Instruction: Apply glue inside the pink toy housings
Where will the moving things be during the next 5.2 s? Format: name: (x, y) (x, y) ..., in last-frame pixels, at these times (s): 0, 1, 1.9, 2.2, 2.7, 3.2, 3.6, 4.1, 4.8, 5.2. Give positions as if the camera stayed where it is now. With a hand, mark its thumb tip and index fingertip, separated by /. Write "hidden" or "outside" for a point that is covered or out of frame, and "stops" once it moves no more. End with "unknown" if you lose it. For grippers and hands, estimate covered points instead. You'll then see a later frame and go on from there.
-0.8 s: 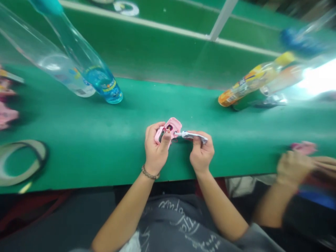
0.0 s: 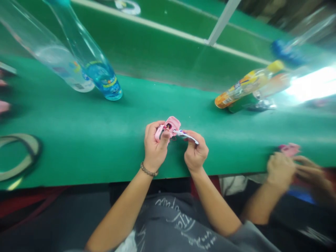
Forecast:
pink toy housing with circuit board: (167, 130) (167, 133) (160, 129) stops
white glue tube: (186, 136) (199, 134) (172, 140) (171, 140) (171, 140) (169, 144) (167, 144) (179, 143) stops
left hand: (168, 133)/(167, 125) (152, 127)/(160, 124) (140, 128)/(152, 120) (142, 128)/(152, 122) (141, 128)/(152, 122) (145, 131)/(152, 123) (145, 133)/(152, 123) (141, 131)/(150, 121) (149, 135)/(153, 122) (151, 136)/(153, 122)
right hand: (190, 139)/(187, 134) (202, 136)/(202, 131) (170, 143)/(169, 134) (171, 143)/(169, 134) (170, 144)/(169, 134) (171, 147)/(168, 138) (171, 147)/(167, 140) (179, 146)/(178, 138) (177, 147)/(175, 139) (177, 146)/(175, 138)

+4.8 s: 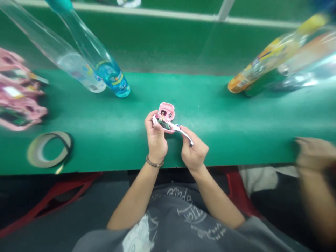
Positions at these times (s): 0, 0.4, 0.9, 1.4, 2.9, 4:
pink toy housing with circuit board: (165, 118) (165, 118) (165, 120) (163, 125) (165, 123) (166, 123)
white glue tube: (183, 133) (183, 132) (190, 133) (181, 126) (188, 131) (192, 130)
left hand: (155, 125)/(158, 113) (157, 125)/(159, 113) (146, 122)/(156, 112) (145, 121)/(156, 114) (149, 118)/(159, 114) (150, 119)/(158, 114)
right hand: (185, 136)/(182, 128) (184, 136)/(181, 127) (188, 134)/(188, 129) (179, 129)/(178, 124) (186, 131)/(185, 128) (192, 129)/(191, 127)

